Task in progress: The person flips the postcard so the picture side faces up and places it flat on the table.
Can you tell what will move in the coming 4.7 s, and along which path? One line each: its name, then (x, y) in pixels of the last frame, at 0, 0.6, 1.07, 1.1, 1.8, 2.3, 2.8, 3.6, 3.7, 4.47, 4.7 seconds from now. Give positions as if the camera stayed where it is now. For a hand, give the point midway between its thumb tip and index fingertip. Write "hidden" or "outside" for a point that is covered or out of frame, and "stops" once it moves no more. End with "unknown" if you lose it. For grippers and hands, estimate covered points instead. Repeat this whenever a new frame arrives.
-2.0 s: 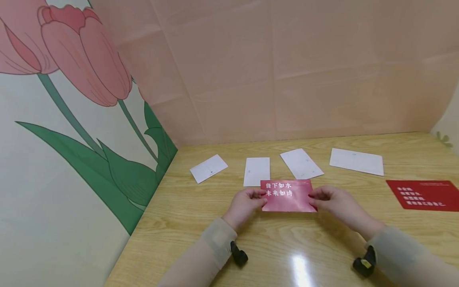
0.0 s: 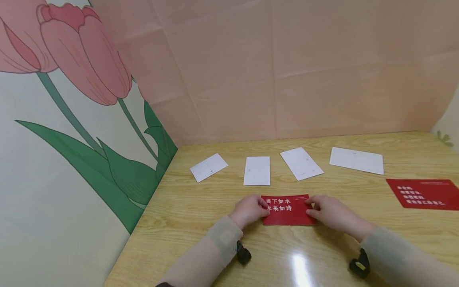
red postcard with two lines of white text: (288, 210) (287, 210) (287, 210) (287, 210) (287, 210) (286, 210) (277, 211) (243, 211) (237, 210) (201, 206) (195, 206)
left hand: (277, 212) (278, 212) (278, 212) (278, 212) (278, 213) (294, 217) (294, 226) (257, 227) (251, 226) (215, 220) (206, 217)
right hand: (314, 209) (297, 221) (292, 231) (292, 231) (292, 230) (293, 230) (308, 213) (344, 181) (345, 181) (348, 173) (349, 174)

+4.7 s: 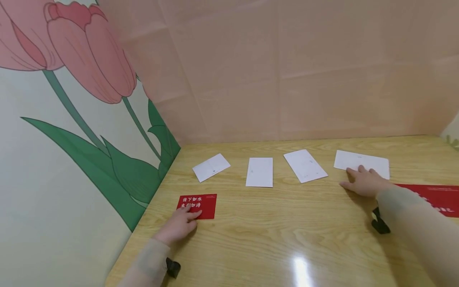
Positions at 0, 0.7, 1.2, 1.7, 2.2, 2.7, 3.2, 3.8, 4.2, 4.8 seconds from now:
red postcard with two lines of white text: (196, 206) (181, 198) stops
dark green postcard with white back: (362, 164) (361, 166) (358, 170) (358, 180) (356, 197) (334, 208) (310, 208) (298, 212) (296, 214) (293, 213)
left hand: (207, 218) (193, 205) (192, 204) unknown
right hand: (353, 177) (352, 179) (350, 186) (349, 198) (348, 217) (333, 232) (310, 234) (298, 237) (295, 237) (304, 231)

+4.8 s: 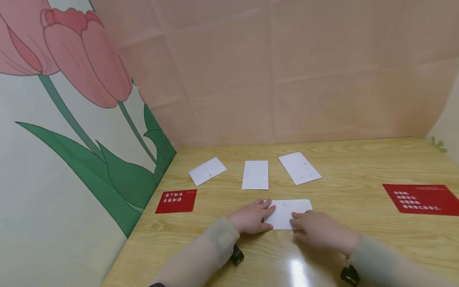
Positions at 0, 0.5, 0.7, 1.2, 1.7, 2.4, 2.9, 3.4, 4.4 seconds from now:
left hand: (284, 217) (284, 218) (283, 218) (281, 218) (279, 214) (278, 214) (277, 213) (276, 211) (273, 202)
right hand: (299, 232) (310, 215) (312, 213) (311, 215) (312, 215) (312, 214) (313, 214) (315, 214) (314, 199)

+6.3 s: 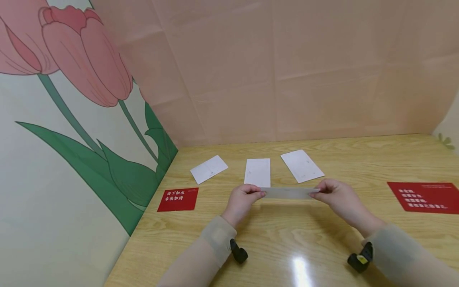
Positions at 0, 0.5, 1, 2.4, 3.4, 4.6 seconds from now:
dark green postcard with white back: (288, 193) (287, 191) (287, 190) (285, 188) (287, 203) (286, 207)
left hand: (273, 193) (273, 193) (270, 191) (269, 188) (273, 203) (273, 207)
right hand: (321, 194) (320, 194) (324, 195) (318, 190) (316, 203) (316, 206)

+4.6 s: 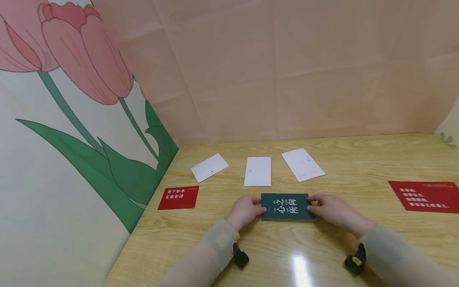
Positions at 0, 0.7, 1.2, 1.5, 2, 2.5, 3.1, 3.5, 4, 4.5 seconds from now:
dark green postcard with white back: (287, 206) (286, 207) (287, 207) (288, 210) (282, 216) (289, 222) (301, 222) (311, 221) (335, 216) (352, 201)
white postcard: (258, 171) (258, 171) (258, 171) (258, 171) (258, 171) (258, 171) (258, 171) (258, 171) (257, 172) (258, 184)
left hand: (273, 206) (283, 217) (286, 222) (285, 220) (287, 219) (295, 225) (295, 217) (281, 198) (275, 194) (267, 208)
right hand: (316, 205) (310, 205) (310, 216) (311, 226) (305, 250) (296, 258) (305, 261) (317, 260) (336, 250) (348, 228)

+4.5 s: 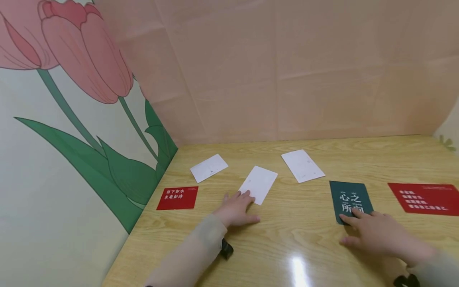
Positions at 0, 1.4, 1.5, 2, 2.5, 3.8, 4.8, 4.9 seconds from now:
dark green postcard with white back: (352, 203) (355, 169) (354, 168) stops
white postcard: (257, 185) (290, 223) (291, 223) (294, 224) (294, 232) stops
left hand: (266, 209) (277, 237) (278, 236) (281, 237) (280, 241) (281, 240) (283, 225) (283, 225)
right hand: (348, 230) (362, 187) (362, 186) (363, 181) unknown

